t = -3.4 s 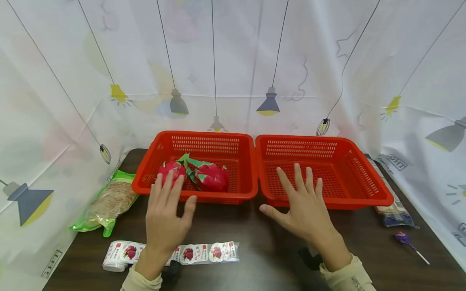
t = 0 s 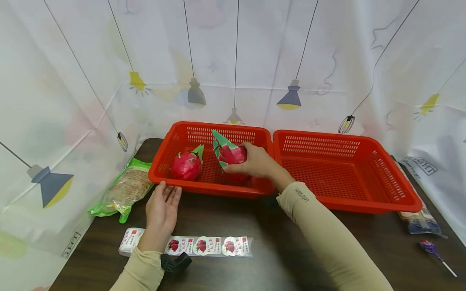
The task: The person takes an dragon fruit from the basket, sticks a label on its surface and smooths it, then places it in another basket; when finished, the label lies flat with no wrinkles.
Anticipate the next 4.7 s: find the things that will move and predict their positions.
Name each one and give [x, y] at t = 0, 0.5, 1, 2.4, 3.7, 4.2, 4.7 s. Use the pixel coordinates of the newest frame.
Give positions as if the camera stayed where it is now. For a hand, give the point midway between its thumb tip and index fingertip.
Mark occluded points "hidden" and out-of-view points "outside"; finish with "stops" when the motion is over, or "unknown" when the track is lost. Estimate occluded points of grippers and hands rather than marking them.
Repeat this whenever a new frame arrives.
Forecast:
dragon fruit with dark green leaves: [232, 154] [258, 161] [284, 228] [289, 245] [287, 232] stops
roll of fruit labels: [173, 245] [173, 245] [173, 245] [173, 245] [167, 241] [165, 240] [156, 232]
left hand: [177, 179] [177, 179] [176, 179] [200, 194] [227, 241] [231, 245] [233, 238]
right hand: [241, 159] [264, 165] [290, 222] [298, 234] [297, 217] [239, 233] [240, 243]

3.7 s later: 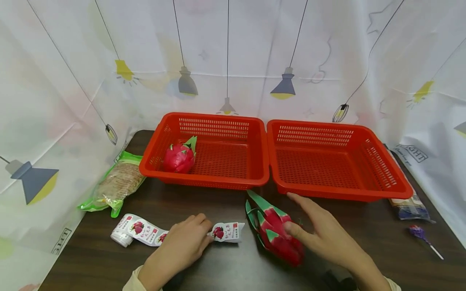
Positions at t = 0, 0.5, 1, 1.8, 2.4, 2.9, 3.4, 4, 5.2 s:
roll of fruit labels: [157, 236] [154, 237] [145, 229] [169, 247] [170, 245] [147, 231] [148, 232] [155, 232] [155, 232]
white dragon fruit sticker: [225, 232] [228, 236] [226, 244] [221, 248] [218, 247] [228, 233] [242, 234] [269, 231] [286, 227]
white dragon fruit sticker: hidden hidden hidden [196, 247] [197, 244] hidden hidden [188, 233] [188, 233]
left hand: [221, 233] [225, 237] [226, 230] [225, 233] [222, 230] [212, 223] [213, 219] [271, 220] [285, 213]
right hand: [290, 208] [233, 225] [233, 235] [228, 238] [228, 238] [243, 227] [251, 224] [279, 222] [301, 228]

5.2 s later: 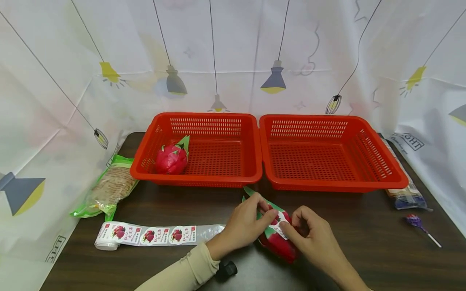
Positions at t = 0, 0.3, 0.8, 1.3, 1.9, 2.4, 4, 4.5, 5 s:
left hand: [279, 210] [277, 208] [276, 209] [276, 209] [276, 210] [276, 207] [295, 232] [294, 233] unknown
right hand: [295, 224] [296, 228] [291, 231] [285, 229] [296, 222] [300, 225] unknown

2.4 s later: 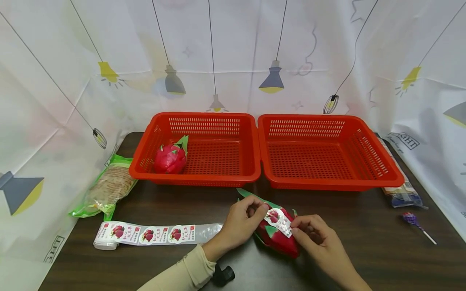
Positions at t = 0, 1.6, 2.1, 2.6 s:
left hand: [274, 206] [293, 230] [293, 231] unknown

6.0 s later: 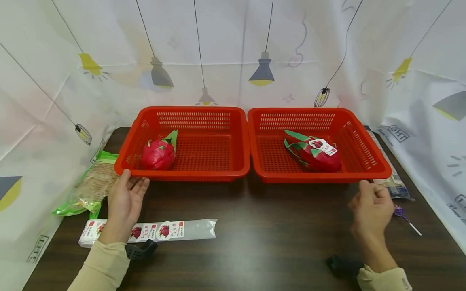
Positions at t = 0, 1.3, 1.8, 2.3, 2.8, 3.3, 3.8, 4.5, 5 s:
dragon fruit with light green leaves: [159, 154] [155, 148] [162, 136] [208, 188] [244, 232] [240, 222] [237, 224] [236, 224] [231, 226]
roll of fruit labels: [142, 231] [142, 231] [142, 231] [142, 231] [142, 231] [142, 231] [149, 229] stops
left hand: [140, 165] [143, 168] [144, 168] [142, 168] [143, 166] [140, 170] [167, 227] [166, 228] [163, 225]
right hand: [361, 180] [160, 156] [175, 139] [220, 183] [255, 224] [252, 216] [251, 216] [252, 213] [250, 216]

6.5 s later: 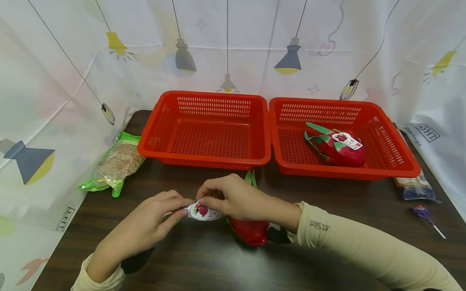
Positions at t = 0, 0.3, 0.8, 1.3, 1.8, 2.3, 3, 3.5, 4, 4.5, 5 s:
roll of fruit labels: [186, 211] [178, 221] [175, 231] [171, 223] [157, 210] [157, 213] [131, 198] [146, 202] stops
white dragon fruit sticker: [204, 211] [202, 218] [205, 228] [200, 228] [248, 215] [261, 210] [261, 213] [257, 214] [252, 217] stops
left hand: [202, 208] [201, 202] [204, 215] [193, 209] [179, 198] [184, 200] [181, 195] [217, 187] [251, 207] [256, 199] [254, 197]
right hand: [208, 201] [207, 209] [209, 218] [216, 220] [251, 202] [264, 198] [264, 200] [263, 202] [264, 212] [262, 211] [259, 214]

